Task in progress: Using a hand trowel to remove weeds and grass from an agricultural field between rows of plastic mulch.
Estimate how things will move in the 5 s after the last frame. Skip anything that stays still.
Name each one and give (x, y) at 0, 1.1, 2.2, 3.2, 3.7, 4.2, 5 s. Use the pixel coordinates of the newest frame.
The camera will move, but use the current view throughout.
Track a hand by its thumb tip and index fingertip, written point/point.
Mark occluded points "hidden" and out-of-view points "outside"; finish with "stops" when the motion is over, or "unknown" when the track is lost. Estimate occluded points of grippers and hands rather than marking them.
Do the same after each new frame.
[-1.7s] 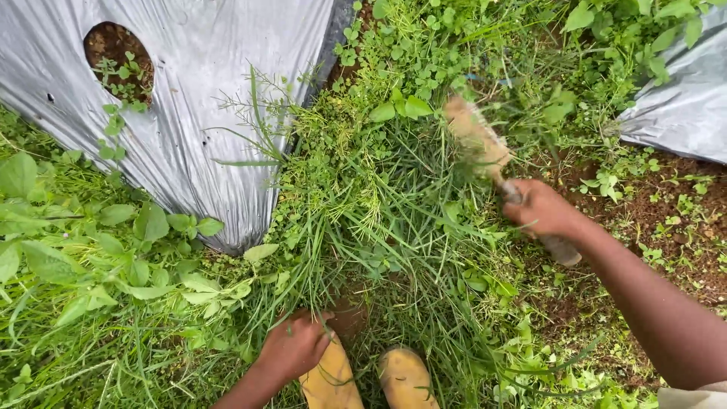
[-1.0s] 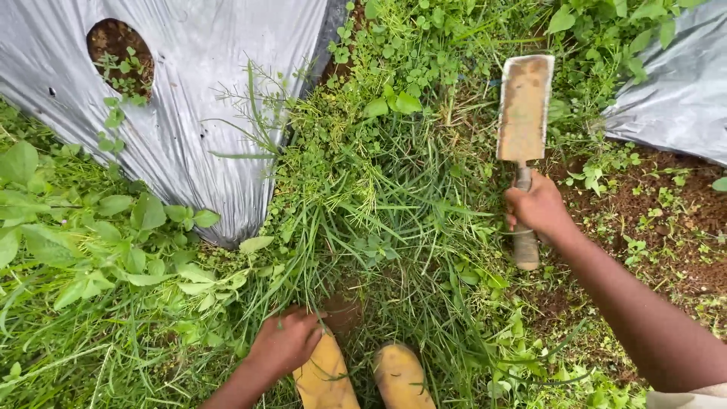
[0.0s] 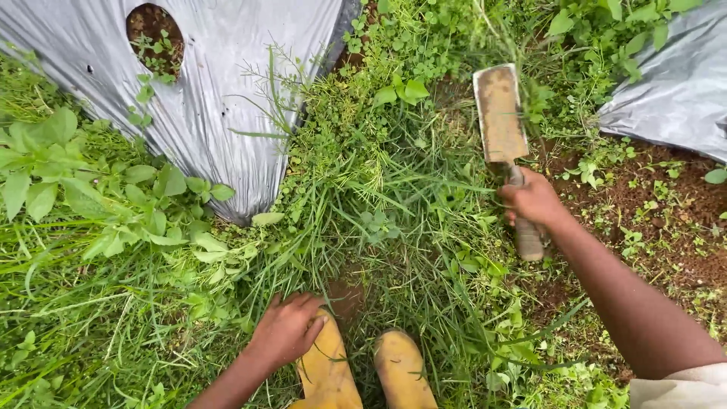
flat-bladed hand trowel with wooden handle: (503, 128) (482, 160) (482, 149) (477, 145) (492, 133) (466, 154) (547, 162)
left hand: (325, 318)/(326, 303) (324, 291)/(335, 282) (321, 282)/(333, 264) (308, 273)/(312, 259) (306, 269)/(309, 258) (271, 290)/(267, 293) (271, 266)/(276, 279)
right hand: (499, 195)/(502, 190) (497, 201)/(494, 215) (496, 190)/(497, 211) (498, 185)/(504, 210) (491, 189)/(488, 209) (494, 194)/(498, 215) (529, 215)/(513, 230)

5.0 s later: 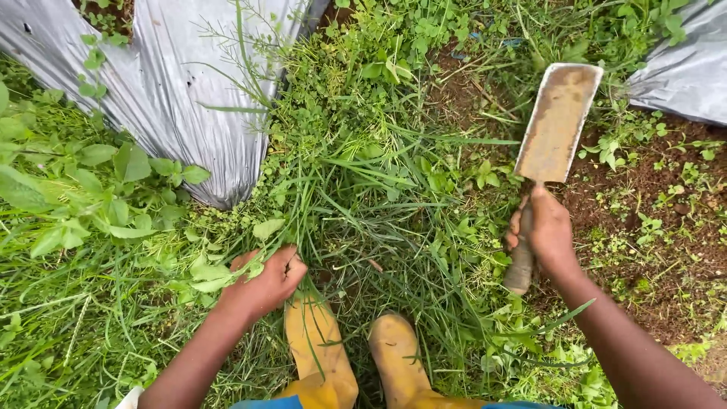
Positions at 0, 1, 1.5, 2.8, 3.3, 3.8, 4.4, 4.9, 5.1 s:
flat-bladed hand trowel with wooden handle: (553, 140) (504, 166) (449, 248) (398, 271) (515, 152) (512, 124) (471, 180) (518, 109) (454, 170)
left hand: (252, 252)/(258, 265) (258, 257)/(259, 268) (294, 274)/(282, 289) (349, 321)/(347, 265) (301, 289)/(287, 244) (300, 285)/(291, 240) (292, 281)/(293, 259) (303, 276)/(310, 269) (306, 281)/(313, 274)
right hand: (529, 198)/(512, 213) (493, 222)/(486, 242) (460, 287)/(464, 297) (441, 330)/(457, 343) (549, 235)/(553, 245) (527, 169)/(525, 195) (505, 207)/(510, 233) (516, 160)/(512, 188) (486, 206)/(497, 226)

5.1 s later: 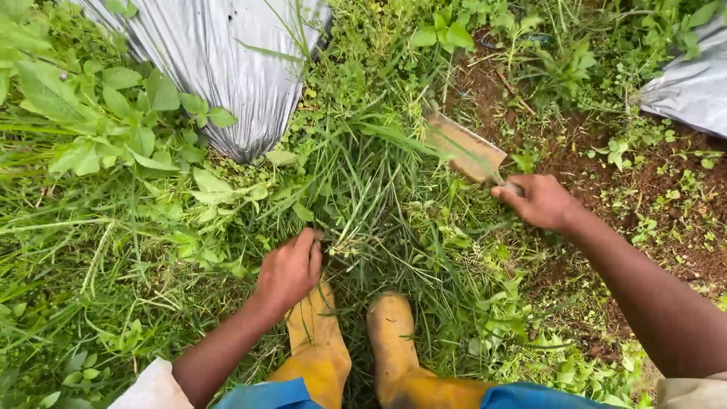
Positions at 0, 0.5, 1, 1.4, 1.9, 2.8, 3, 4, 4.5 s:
flat-bladed hand trowel with wooden handle: (474, 155) (478, 130) (507, 95) (458, 182) (496, 158) (499, 179) (534, 158) (488, 150) (481, 141)
left hand: (316, 247)/(322, 241) (288, 262)/(297, 245) (243, 255)/(284, 239) (319, 246)/(343, 221) (342, 214)/(383, 177) (276, 208)/(288, 203) (274, 206)/(282, 203) (167, 391)/(110, 373) (179, 383)/(134, 375)
right hand: (500, 193)/(508, 213) (498, 172)/(499, 193) (505, 157)/(507, 177) (486, 221)/(490, 231) (517, 218)/(518, 229) (524, 239)/(522, 250) (531, 229)/(534, 238) (503, 217)/(513, 227) (488, 208)/(497, 219)

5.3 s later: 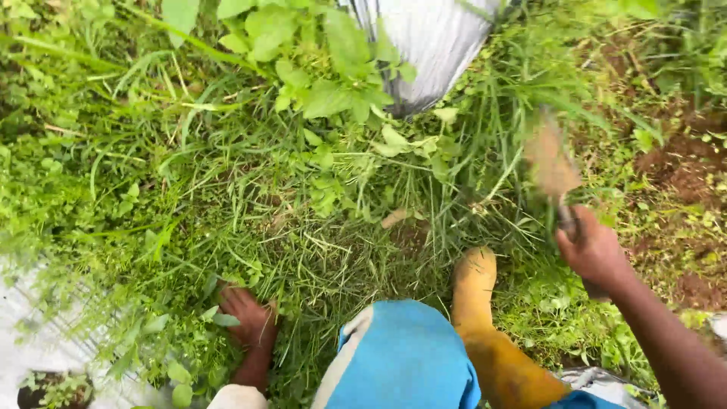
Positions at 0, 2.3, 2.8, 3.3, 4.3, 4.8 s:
flat-bladed hand trowel with wooden handle: (553, 165) (579, 166) (598, 170) (609, 156) (578, 167) (609, 167)
right hand: (566, 236)/(570, 222) (583, 229)/(571, 229) (601, 221)/(591, 234) (595, 207)/(576, 219) (581, 224)/(567, 227) (582, 217)/(565, 229)

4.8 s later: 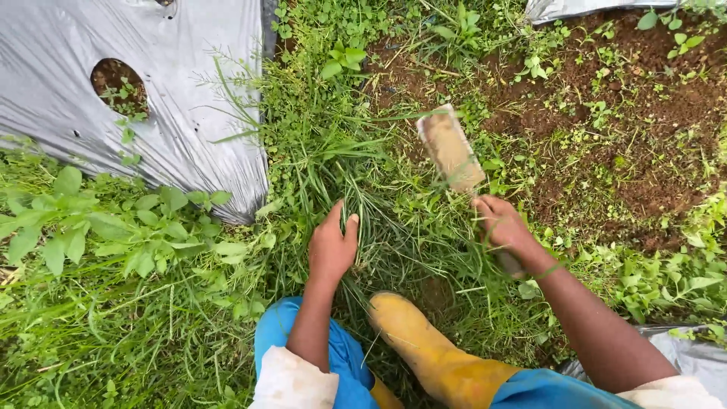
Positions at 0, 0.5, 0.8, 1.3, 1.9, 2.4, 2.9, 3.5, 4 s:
flat-bladed hand trowel with wooden handle: (454, 158) (433, 168) (430, 182) (456, 176) (509, 165) (532, 154) (495, 144) (503, 143) (524, 137)
left hand: (353, 219)/(341, 204) (344, 205)/(346, 198) (340, 200)/(349, 196) (338, 201)/(347, 200) (352, 232)/(348, 216) (353, 214)/(339, 214) (352, 212)/(341, 212) (366, 211)/(347, 212) (364, 211)/(349, 211)
right hand: (464, 209)/(464, 225) (462, 207)/(467, 224) (460, 216)/(464, 234) (477, 222)/(464, 233) (518, 219)/(508, 223) (510, 212)/(498, 216) (500, 193)/(501, 196) (501, 193)/(500, 194) (503, 193)/(495, 203)

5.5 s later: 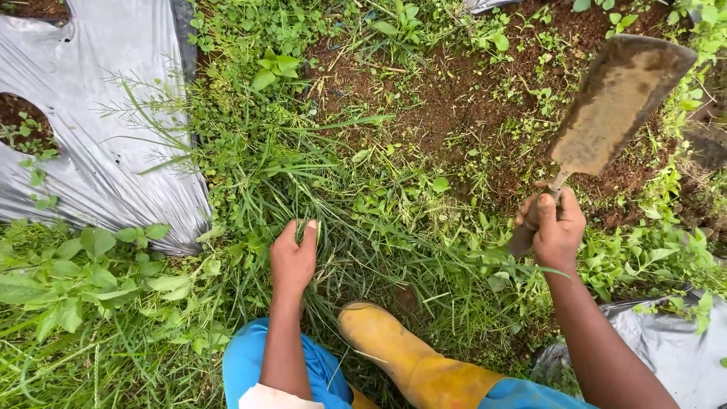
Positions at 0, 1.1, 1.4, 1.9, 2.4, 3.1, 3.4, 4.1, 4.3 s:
flat-bladed hand trowel with wooden handle: (605, 120) (469, 170) (556, 128) (507, 150) (577, 177) (466, 188) (492, 166) (460, 131) (396, 171)
right hand: (539, 197)/(527, 193) (493, 220)/(487, 235) (535, 198)/(514, 209) (508, 213)/(491, 230) (550, 240)/(529, 250) (490, 245)/(482, 256) (504, 222)/(489, 242) (462, 190)/(453, 204) (430, 208)/(434, 224)

